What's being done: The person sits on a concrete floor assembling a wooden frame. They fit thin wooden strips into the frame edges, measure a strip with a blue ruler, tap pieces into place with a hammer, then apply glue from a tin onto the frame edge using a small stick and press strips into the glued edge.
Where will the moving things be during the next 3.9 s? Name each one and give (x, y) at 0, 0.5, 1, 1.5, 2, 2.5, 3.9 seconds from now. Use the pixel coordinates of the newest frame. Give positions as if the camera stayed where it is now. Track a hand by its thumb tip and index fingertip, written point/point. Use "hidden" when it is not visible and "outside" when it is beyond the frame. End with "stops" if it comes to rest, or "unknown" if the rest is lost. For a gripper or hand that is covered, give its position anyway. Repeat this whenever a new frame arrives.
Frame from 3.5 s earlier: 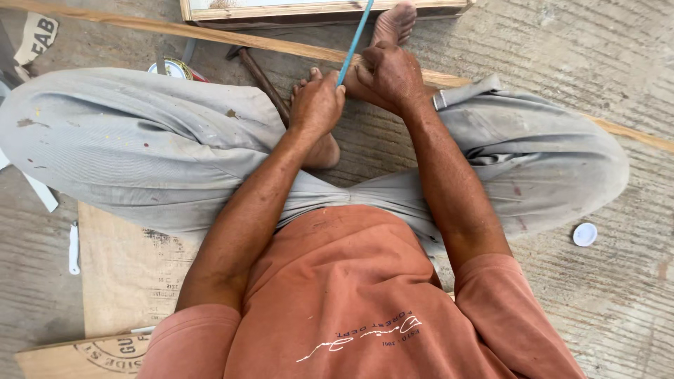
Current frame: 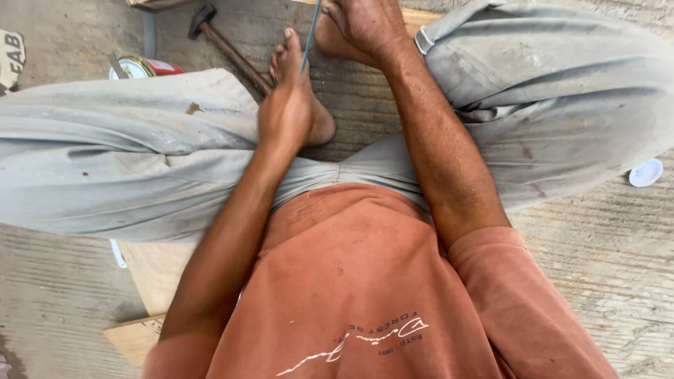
blue hacksaw blade: (312, 34) (313, 60) (265, 11) outside outside outside outside
long wooden strip: hidden hidden outside outside outside (176, 11) outside
wooden strip offcut: hidden hidden outside (579, 53) stops
left hand: (300, 57)/(285, 26) (288, 92)/(287, 84) unknown

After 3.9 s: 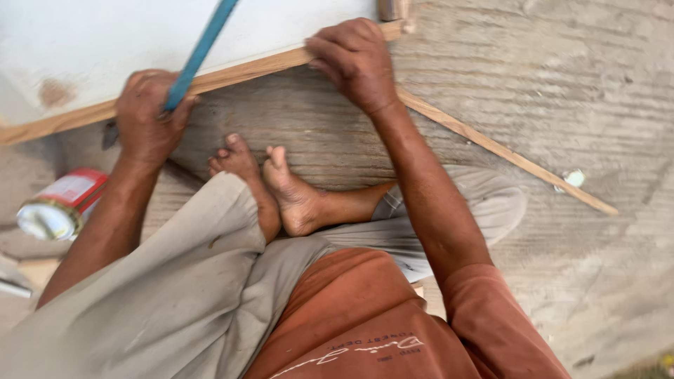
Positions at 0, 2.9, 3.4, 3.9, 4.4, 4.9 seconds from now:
blue hacksaw blade: (202, 51) (184, 19) (92, 15) outside outside outside
long wooden strip: (211, 81) (131, 104) (138, 69) (4, 137) (4, 137) (53, 108)
left hand: (199, 97)/(180, 88) (180, 53)/(160, 35) (118, 52)/(93, 38) (31, 194)/(30, 193) (79, 188)/(66, 181) (3, 253)/(11, 247)
right hand: (312, 61)/(312, 44) (228, 65)/(187, 27) (226, 34)/(220, 21) (96, 121)/(76, 104) (111, 188)/(62, 145) (91, 81)/(79, 60)

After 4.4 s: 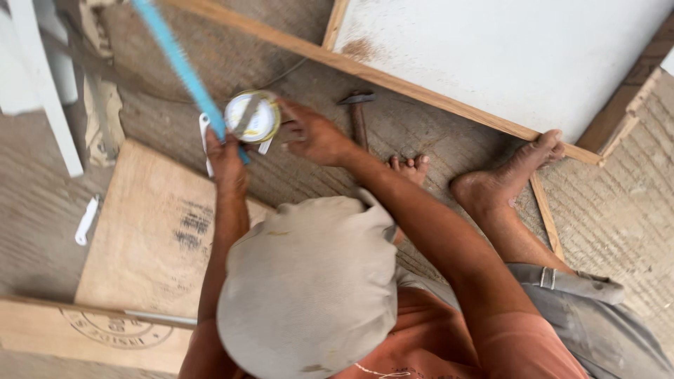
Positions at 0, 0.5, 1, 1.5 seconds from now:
blue hacksaw blade: (184, 72) (83, 104) (322, 75) (319, 74)
long wooden strip: (405, 88) (427, 96) (424, 98) (434, 102)
left hand: (229, 129)/(220, 117) (157, 144)/(157, 142) (312, 120)/(306, 108) (307, 124)/(296, 102)
right hand: (286, 149)/(279, 96) (348, 75)/(354, 59) (335, 76)/(338, 53) (331, 76)/(336, 53)

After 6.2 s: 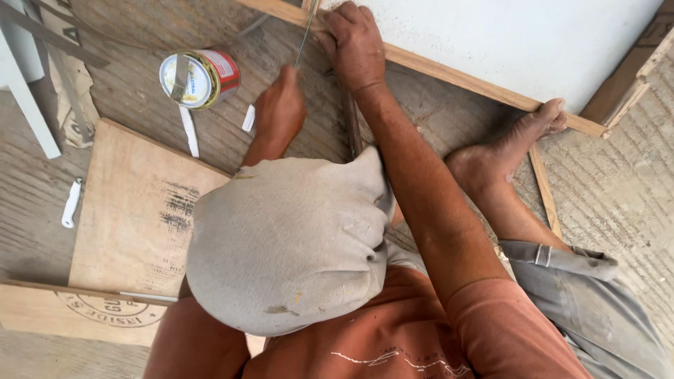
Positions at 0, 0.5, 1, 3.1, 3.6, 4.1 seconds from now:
blue hacksaw blade: (306, 34) (303, 41) (296, 50) outside stops
long wooden strip: (442, 73) (446, 74) (457, 77) (409, 68) (437, 78) (441, 80)
left hand: (294, 86)/(290, 68) (293, 89)/(289, 75) (283, 112)/(279, 95) (301, 28)/(293, 9) (290, 19)/(280, 2) (296, 29)/(300, 13)
right hand: (316, 29)/(321, 6) (315, 31)/(321, 9) (317, 32)/(321, 8) (424, 69)/(445, 37) (607, 123)/(604, 122) (572, 133)/(569, 125)

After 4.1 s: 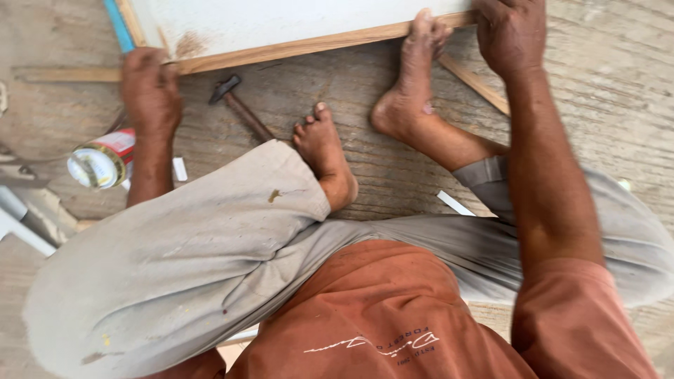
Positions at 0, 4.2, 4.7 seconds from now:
long wooden strip: (321, 43) (314, 48) (353, 43)
right hand: (488, 19)/(479, 13) (303, 54)/(304, 32) (268, 55)/(273, 47)

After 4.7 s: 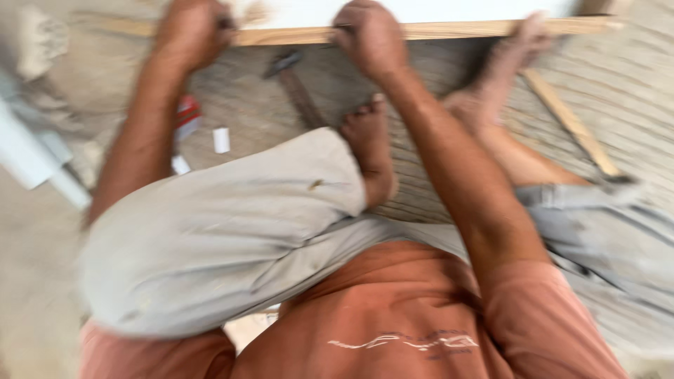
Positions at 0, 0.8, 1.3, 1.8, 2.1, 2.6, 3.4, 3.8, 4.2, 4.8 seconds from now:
long wooden strip: (421, 31) (379, 32) (383, 31) (384, 31) (384, 30) (384, 25) (392, 28) (391, 26) (396, 25) (407, 21)
left hand: (224, 37)/(227, 31) (223, 38)/(221, 30) (226, 38)/(221, 29) (227, 38)/(223, 29) (228, 38)/(225, 31) (230, 35)/(231, 28) (234, 36)/(235, 30) (232, 36)/(233, 29) (228, 25)/(226, 25) (243, 22)/(240, 13)
right hand: (331, 33)/(337, 25) (571, 11)/(577, 15) (577, 14)/(584, 12) (580, 11)/(582, 12) (579, 10)/(581, 8) outside (407, 33)/(413, 18) (404, 30)/(411, 16) (408, 27)/(410, 14) (413, 27)/(416, 13)

